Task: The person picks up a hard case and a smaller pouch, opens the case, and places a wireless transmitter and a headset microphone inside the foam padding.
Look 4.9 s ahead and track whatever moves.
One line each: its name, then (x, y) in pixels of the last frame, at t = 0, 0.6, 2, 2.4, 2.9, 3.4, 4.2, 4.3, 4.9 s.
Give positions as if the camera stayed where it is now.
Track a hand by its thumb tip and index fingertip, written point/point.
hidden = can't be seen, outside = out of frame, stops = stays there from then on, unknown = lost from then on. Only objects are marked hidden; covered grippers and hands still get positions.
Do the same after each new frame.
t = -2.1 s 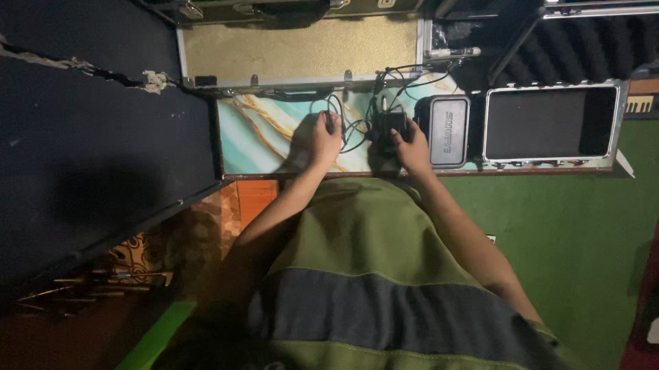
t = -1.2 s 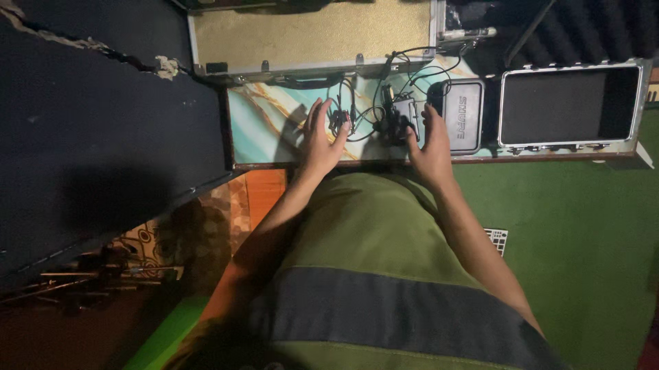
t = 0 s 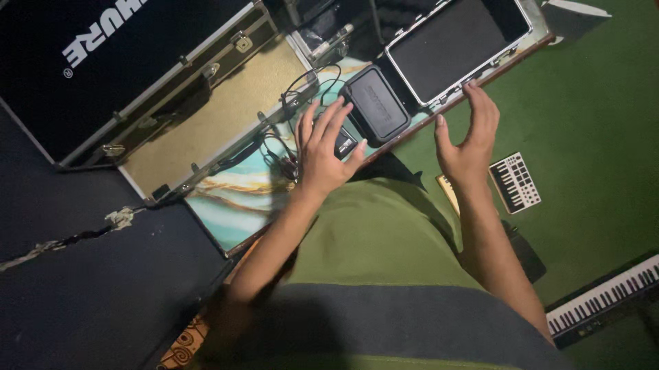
black wireless bodypack transmitter: (342, 142) (342, 142) (324, 136) (307, 157) (323, 170) (386, 174) (382, 148) (371, 145) (322, 127)
left hand: (362, 143)/(347, 105) (295, 164)/(259, 139) (322, 152)/(311, 142) (309, 170)/(306, 157) (318, 191)/(319, 170) (370, 180)/(362, 150) (364, 151)/(361, 138) (352, 145)/(350, 133) (312, 133)/(304, 123)
right hand: (441, 122)/(467, 87) (361, 119)/(366, 84) (324, 161)/(338, 120) (309, 188)/(317, 137) (341, 142)/(316, 143) (369, 105)/(375, 120) (385, 137)/(378, 142) (381, 156)/(375, 158) (396, 168)/(398, 176)

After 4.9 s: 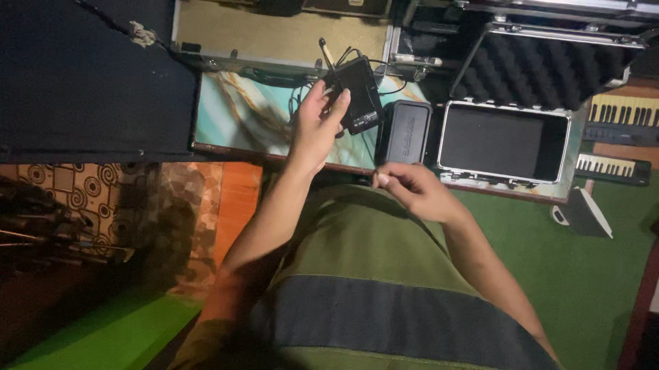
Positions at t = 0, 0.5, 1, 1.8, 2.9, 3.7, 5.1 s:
black wireless bodypack transmitter: (357, 96) (398, 130) (399, 166) (399, 114) (394, 120) (388, 108) (403, 150)
black headset microphone with foam tip: (348, 57) (348, 57) (348, 57) hidden (470, 168) (416, 200) (493, 155)
left hand: (347, 94)/(347, 84) (388, 124)/(388, 107) (397, 161)/(398, 136) (389, 104)/(378, 79) (387, 113)/(375, 88) (373, 102)/(369, 87) (397, 137)/(400, 122)
right hand: (381, 180)/(377, 188) (400, 157)/(393, 154) (442, 112)/(442, 129) (394, 167)/(388, 170) (407, 149)/(413, 146) (393, 153)/(386, 156) (428, 174)/(412, 146)

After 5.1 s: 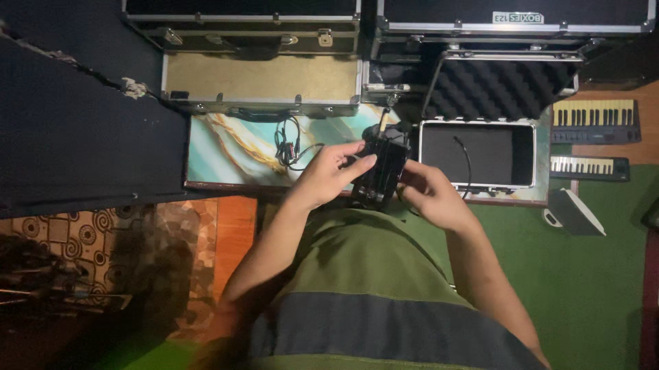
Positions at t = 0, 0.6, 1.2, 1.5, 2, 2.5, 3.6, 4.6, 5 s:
black wireless bodypack transmitter: (380, 172) (399, 169) (394, 169) (384, 170) (381, 140) (390, 125) (489, 136) (474, 141) (465, 151)
black headset microphone with foam tip: (465, 170) (466, 175) (470, 212) (439, 223) (429, 192) (451, 124) (538, 184) (528, 168) (518, 175)
left hand: (371, 161)/(374, 147) (389, 173)/(386, 164) (388, 175)/(394, 153) (382, 181)/(392, 152) (383, 159)/(388, 128) (385, 145)/(395, 112) (464, 167)/(485, 107) (477, 147)/(461, 122) (465, 160)/(446, 134)
right hand: (406, 192)/(388, 167) (394, 179)/(412, 139) (393, 182)/(399, 166) (385, 184)/(394, 166) (379, 181)/(411, 143) (412, 184)/(412, 167) (493, 152)/(483, 141) (520, 164)/(513, 164) (509, 177)/(506, 177)

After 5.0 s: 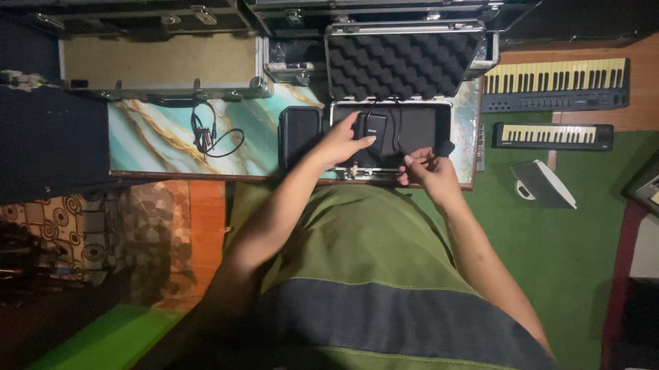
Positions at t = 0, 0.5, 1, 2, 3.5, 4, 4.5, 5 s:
black wireless bodypack transmitter: (370, 132) (363, 129) (359, 127) (349, 127) (352, 132) stops
black headset microphone with foam tip: (420, 157) (413, 148) (404, 143) (391, 116) (389, 126) (397, 122) (394, 118) (399, 124)
left hand: (373, 141)/(360, 112) (368, 130)/(358, 111) (360, 126)/(345, 110) (337, 119)/(327, 111) (348, 132)/(347, 107) (348, 137)/(350, 104) (348, 133)/(356, 110) (354, 121)/(352, 114)
right hand: (409, 160)/(410, 159) (397, 149)/(422, 137) (392, 148)/(413, 136) (343, 147)/(362, 112) (406, 115)/(415, 104) (427, 114)/(427, 93) (430, 129)/(427, 108) (431, 139)/(435, 129)

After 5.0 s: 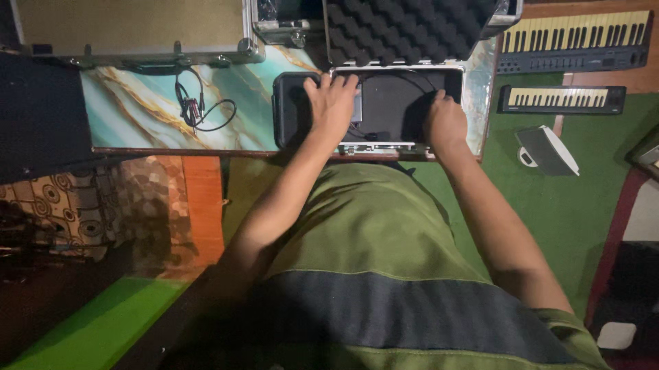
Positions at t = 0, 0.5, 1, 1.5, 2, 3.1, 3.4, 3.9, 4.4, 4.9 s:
black headset microphone with foam tip: (404, 90) (406, 87) (404, 91) (394, 96) (386, 103) hidden hidden (397, 84) (392, 79) (405, 84)
small dark gray pouch with logo: (293, 108) (293, 108) (298, 104) (300, 105) (299, 106) (352, 101) (401, 117) (479, 119) (465, 123) (468, 115)
left hand: (355, 88)/(353, 80) (357, 93)/(354, 83) (321, 88)/(304, 75) (320, 112)/(269, 84) (324, 119)/(270, 86) (354, 136)/(324, 64) (385, 153)/(398, 79) (385, 111)/(385, 93) (402, 98)/(399, 75) (416, 90)/(413, 88)
right hand: (439, 107)/(443, 96) (441, 101)/(449, 74) (425, 112)/(433, 92) (398, 133)/(411, 114) (381, 140)/(365, 126) (378, 109)/(389, 70) (415, 111)/(422, 88) (507, 131)/(515, 114) (491, 129)/(504, 116) (494, 123)/(507, 107)

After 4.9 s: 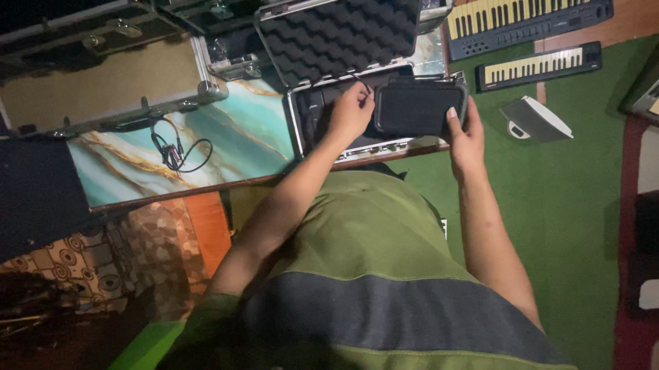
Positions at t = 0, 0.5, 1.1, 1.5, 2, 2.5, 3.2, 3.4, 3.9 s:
black headset microphone with foam tip: (360, 90) (347, 90) (348, 91) (348, 91) (349, 93) (351, 96) (361, 116) (359, 116) (355, 119)
small dark gray pouch with logo: (419, 109) (386, 102) (371, 105) (374, 110) (369, 113) (349, 111) stops
left hand: (372, 94)/(369, 92) (360, 98)/(357, 98) (362, 100)/(356, 100) (362, 101)/(355, 101) (361, 102)/(354, 101) (363, 102)/(357, 102) (316, 113)/(309, 84) (317, 115)/(308, 84) (312, 117)/(312, 80)
right hand: (452, 109)/(463, 91) (414, 99)/(428, 81) (394, 94)/(408, 91) (395, 102)/(409, 87) (380, 127)/(364, 77) (365, 129)/(371, 86) (386, 91)/(369, 63) (383, 86)/(374, 57) (395, 86)/(377, 65)

